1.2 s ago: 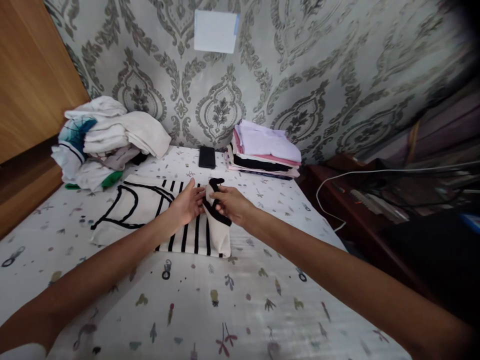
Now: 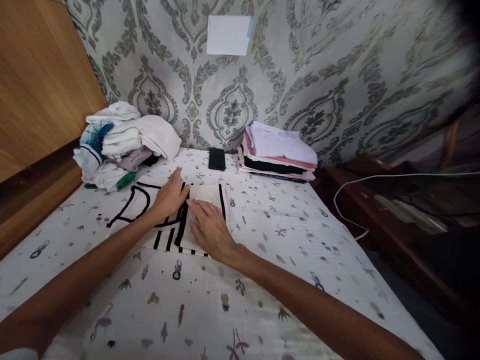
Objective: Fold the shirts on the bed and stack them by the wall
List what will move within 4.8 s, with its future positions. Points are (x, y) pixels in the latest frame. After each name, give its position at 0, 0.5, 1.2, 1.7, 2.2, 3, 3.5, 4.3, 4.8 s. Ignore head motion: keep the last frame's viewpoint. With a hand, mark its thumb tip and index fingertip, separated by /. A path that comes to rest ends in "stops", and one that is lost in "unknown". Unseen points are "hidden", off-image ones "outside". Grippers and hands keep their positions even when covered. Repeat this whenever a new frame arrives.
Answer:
cream top with black stripes: (180, 222) (180, 222) (173, 219) (191, 227) (164, 219) (168, 215) (168, 221) (259, 190) (300, 120)
left hand: (192, 187)/(186, 172) (192, 180)/(197, 177) (201, 192)/(199, 186) (203, 187)/(210, 190) (164, 200)/(170, 189) (185, 246)/(194, 224) (143, 222)/(137, 214) (223, 183)/(216, 182) (277, 100)/(275, 101)
right hand: (191, 221)/(183, 202) (201, 225)/(200, 207) (214, 211)/(214, 202) (207, 199)/(207, 184) (169, 221)/(161, 203) (161, 193)/(154, 182) (171, 188)/(180, 183) (280, 169)/(276, 168) (327, 118)/(325, 116)

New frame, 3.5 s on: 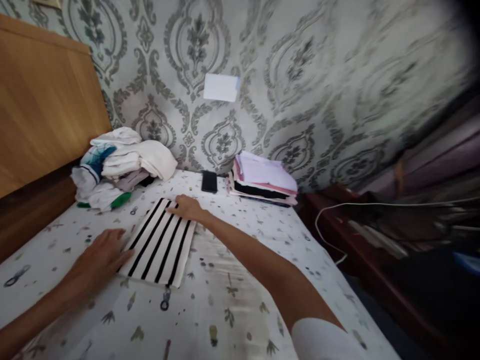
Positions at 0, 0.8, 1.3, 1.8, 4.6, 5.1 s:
cream top with black stripes: (161, 242) (248, 216) (286, 154) (272, 164) stops
plain white T-shirt: hidden hidden hidden hidden (198, 235) (183, 260)
white garment with black patch: hidden hidden hidden hidden (154, 241) (108, 112)
left hand: (137, 244)/(131, 234) (216, 208)/(209, 206) (262, 137)/(261, 137) (247, 151)/(247, 144) (192, 199)/(195, 206) outside/(74, 12)
right hand: (166, 208)/(175, 203) (265, 197)/(262, 195) (303, 155)/(301, 153) (294, 164)/(295, 159) (208, 230)/(213, 240) (218, 253)/(216, 244)

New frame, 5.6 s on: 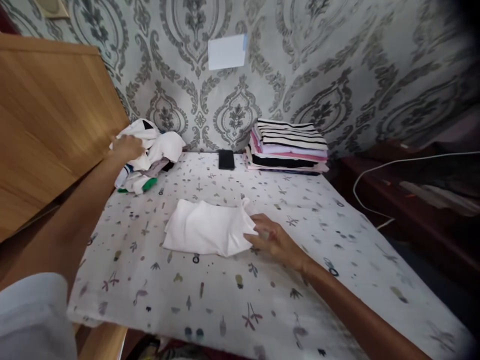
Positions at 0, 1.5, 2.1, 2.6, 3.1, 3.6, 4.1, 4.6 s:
plain white T-shirt: (210, 228) (196, 259) (198, 266) (223, 164) (231, 235) (227, 233) (224, 235) (227, 219)
left hand: (164, 150)/(160, 152) (140, 274)/(168, 266) (155, 284)/(152, 288) (120, 121)/(93, 118) (157, 220)/(148, 225) (169, 192)/(169, 189) (188, 186)/(188, 186) (194, 174)/(196, 169)
right hand: (243, 233)/(245, 238) (255, 255)/(251, 264) (244, 256)/(258, 267) (341, 145)/(351, 145) (341, 256)/(331, 251) (288, 192)/(285, 199) (254, 200)/(258, 199) (276, 171)/(274, 165)

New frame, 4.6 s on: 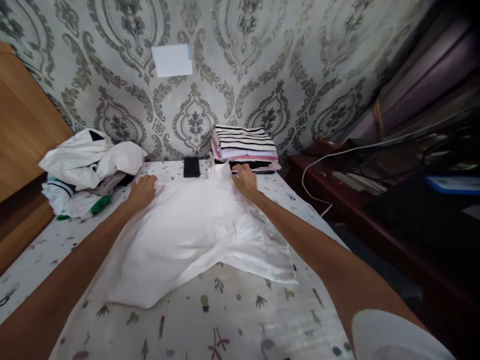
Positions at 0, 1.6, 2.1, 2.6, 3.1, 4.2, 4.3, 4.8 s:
plain white T-shirt: (193, 230) (183, 228) (178, 248) (183, 244) (188, 249) (204, 242) (204, 242) (205, 249)
right hand: (234, 175)/(233, 169) (249, 237)/(244, 239) outside (292, 272)/(298, 265) (308, 275)/(294, 256) (303, 255)/(309, 265) (304, 249)/(306, 254) (243, 207)/(247, 196)

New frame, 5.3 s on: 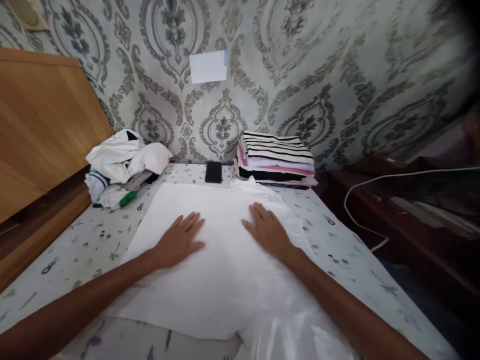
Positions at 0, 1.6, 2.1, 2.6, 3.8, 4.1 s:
plain white T-shirt: (217, 258) (220, 253) (218, 253) (213, 245) (216, 244) (206, 245)
left hand: (197, 234)/(199, 215) (167, 180)/(166, 180) (164, 175)/(165, 176) (162, 174)/(162, 180) (103, 296)/(110, 294) (114, 315)/(136, 314)
right hand: (248, 219)/(253, 207) (179, 204)/(175, 202) (172, 210)/(171, 216) (167, 185)/(165, 189) (157, 181)/(155, 192) (165, 314)/(164, 311)

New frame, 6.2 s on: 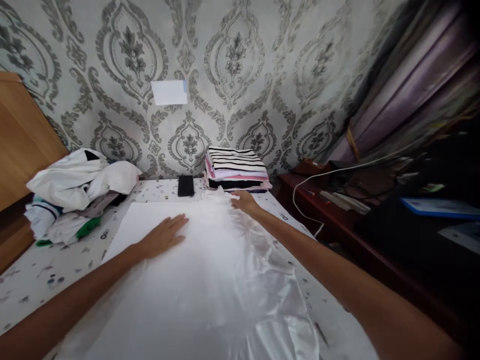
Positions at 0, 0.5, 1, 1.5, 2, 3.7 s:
plain white T-shirt: (195, 275) (192, 272) (187, 276) (185, 292) (182, 297) (201, 287)
left hand: (182, 236)/(187, 221) (150, 205)/(150, 205) (139, 205)/(139, 206) (129, 236)/(133, 238) (121, 249)/(129, 246) (122, 228)/(120, 229)
right hand: (230, 201)/(229, 197) (217, 185)/(221, 187) (230, 188)/(236, 182) (250, 226)/(258, 224) (269, 271)/(266, 269) (252, 216)/(255, 222)

